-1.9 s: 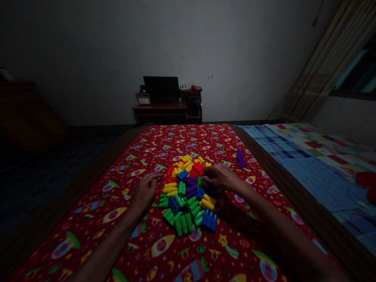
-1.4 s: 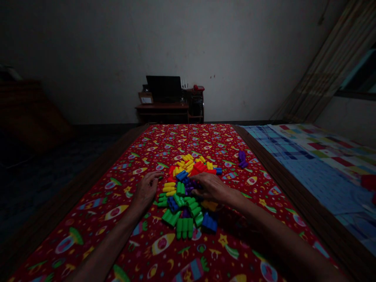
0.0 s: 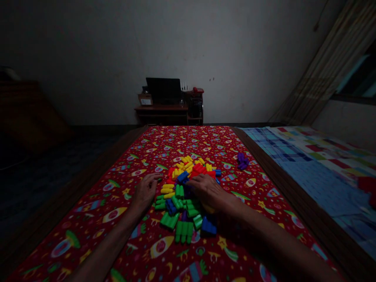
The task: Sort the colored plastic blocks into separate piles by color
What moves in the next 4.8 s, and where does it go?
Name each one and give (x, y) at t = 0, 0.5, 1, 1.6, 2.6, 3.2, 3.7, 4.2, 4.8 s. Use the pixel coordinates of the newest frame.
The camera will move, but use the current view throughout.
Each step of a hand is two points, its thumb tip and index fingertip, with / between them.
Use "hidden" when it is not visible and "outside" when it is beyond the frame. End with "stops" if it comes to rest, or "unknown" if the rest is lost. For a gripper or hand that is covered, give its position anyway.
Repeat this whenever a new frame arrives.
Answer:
purple block: (189, 188) (206, 172) (213, 163) (243, 159) (241, 159) hidden hidden hidden hidden
purple block: hidden (213, 177) (216, 178) (223, 187) (247, 156) (246, 161) (247, 162) hidden hidden
purple block: hidden hidden hidden hidden hidden hidden hidden (219, 166) (238, 165)
right hand: (192, 192)/(187, 190) (207, 168)/(206, 169) (217, 159)/(215, 161) (246, 151)/(242, 150) (250, 150)/(249, 151) (249, 153)/(246, 152) (213, 190)/(210, 187) (220, 167)/(222, 171) (233, 156)/(232, 158)

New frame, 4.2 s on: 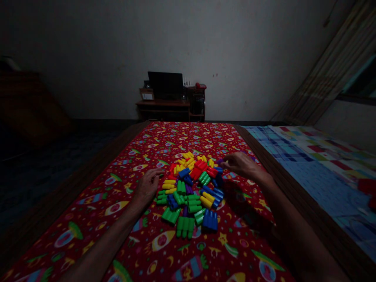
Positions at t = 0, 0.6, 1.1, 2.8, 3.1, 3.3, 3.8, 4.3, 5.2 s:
purple block: (222, 164) (240, 163) (240, 163) (240, 163) (240, 163) (240, 163) hidden hidden hidden
purple block: (189, 190) (189, 190) (190, 192) hidden hidden hidden (242, 147) hidden hidden
purple block: (186, 211) (186, 211) (186, 211) (186, 211) (186, 211) (186, 211) (186, 211) (186, 211) (226, 176)
green three-stud block: (185, 227) (185, 227) (185, 227) (185, 227) (185, 227) (185, 227) (185, 227) (185, 227) (179, 243)
right hand: (222, 165)/(224, 169) (236, 154)/(235, 156) (188, 196)/(187, 189) (178, 188)/(178, 190) (182, 189)/(176, 187) (182, 188)/(179, 188) (246, 147)/(243, 145) (244, 148)/(243, 150) (187, 222)/(183, 211)

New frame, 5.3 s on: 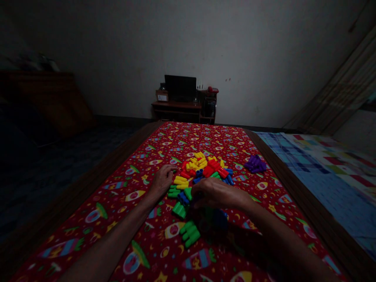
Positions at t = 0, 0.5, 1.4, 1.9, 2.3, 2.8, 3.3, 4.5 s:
purple block: (241, 174) (258, 161) (260, 165) hidden hidden hidden hidden hidden
yellow block: hidden hidden hidden hidden (199, 162) (215, 159) (226, 157) hidden
yellow block: (216, 199) (216, 199) (216, 199) (216, 199) (216, 203) (215, 207) stops
left hand: (171, 171)/(178, 171) (172, 171)/(177, 171) (171, 171)/(177, 171) (171, 171)/(177, 170) (168, 165)/(173, 160) (170, 168)/(176, 164) stops
right hand: (196, 207)/(194, 201) (261, 150)/(260, 150) (267, 160)/(265, 161) (231, 150)/(225, 152) (200, 172)/(191, 169) (199, 168)/(195, 164) (228, 155)/(230, 160) (217, 152)/(215, 148)

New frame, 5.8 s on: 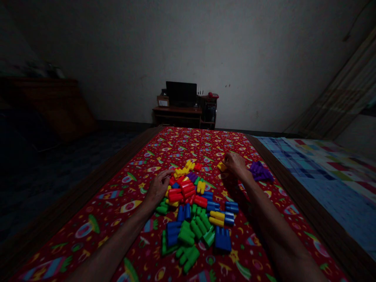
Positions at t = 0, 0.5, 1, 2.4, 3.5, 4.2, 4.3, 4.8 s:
yellow block: (190, 165) (190, 165) (198, 162) (230, 168) stops
yellow block: hidden hidden hidden (178, 177) (235, 162) (239, 170) stops
left hand: (169, 177)/(174, 173) (169, 177)/(175, 173) (169, 177)/(175, 173) (178, 178)/(180, 178) (176, 177)/(182, 177) (175, 177)/(176, 165) (177, 178)/(178, 165) (179, 182)/(180, 167)
right hand: (225, 160)/(225, 161) (193, 174)/(185, 171) (200, 168)/(198, 162) (233, 161)/(231, 159) (238, 158)/(238, 165) (194, 171)/(190, 167) (187, 177)/(182, 171) (188, 175)/(188, 174)

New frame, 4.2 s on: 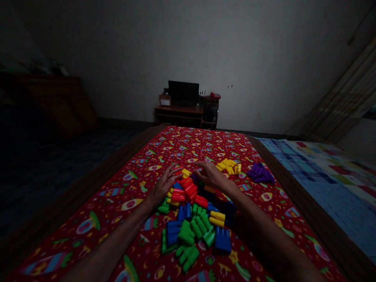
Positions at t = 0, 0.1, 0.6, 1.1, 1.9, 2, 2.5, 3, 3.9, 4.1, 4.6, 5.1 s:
yellow block: (238, 168) (238, 168) (238, 168) hidden hidden hidden (231, 165) (230, 167) (231, 168) hidden hidden hidden
yellow block: (186, 173) (187, 172) (188, 172) (220, 157) stops
yellow block: hidden hidden hidden hidden hidden hidden hidden hidden (184, 187) (188, 187) (192, 175) (231, 163)
red block: (201, 201) (201, 201) (201, 201) (201, 201) (201, 201) (201, 201) (201, 201) (201, 201) (201, 201) (206, 207) stops
left hand: (176, 176)/(177, 164) (178, 177)/(179, 164) (180, 182)/(181, 166) (182, 182)/(186, 174) (182, 182)/(188, 177) stops
right hand: (195, 171)/(191, 167) (188, 177)/(183, 170) (189, 174)/(189, 173) (223, 157)/(222, 162) (238, 172)/(235, 171) (238, 169)/(237, 168) (237, 166)/(233, 162) (237, 172)/(236, 174) (194, 188)/(187, 186) (191, 188)/(192, 191) (196, 176)/(199, 181) (232, 160)/(231, 163)

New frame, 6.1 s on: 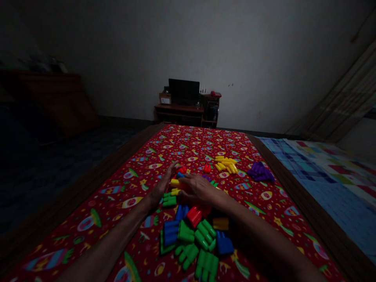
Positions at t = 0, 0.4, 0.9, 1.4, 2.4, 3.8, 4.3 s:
yellow block: (219, 191) (219, 191) (227, 179) (234, 159) (236, 162) hidden hidden
yellow block: (175, 183) (175, 183) (175, 183) (178, 180) (186, 175) (190, 178) (199, 175)
yellow block: (220, 224) (220, 224) (218, 209) (213, 197) stops
large blue block: (224, 244) (224, 244) (231, 217) (233, 216) hidden hidden hidden
left hand: (171, 172)/(179, 163) (193, 188)/(201, 181) (227, 255)/(235, 239) (199, 197)/(208, 189) (185, 179)/(184, 165) (187, 186)/(192, 168) (188, 179)/(188, 177)
right hand: (180, 195)/(178, 186) (219, 178)/(219, 180) (228, 178)/(221, 174) (236, 156)/(231, 153) (198, 176)/(190, 167) (193, 181)/(187, 174) (202, 175)/(204, 179)

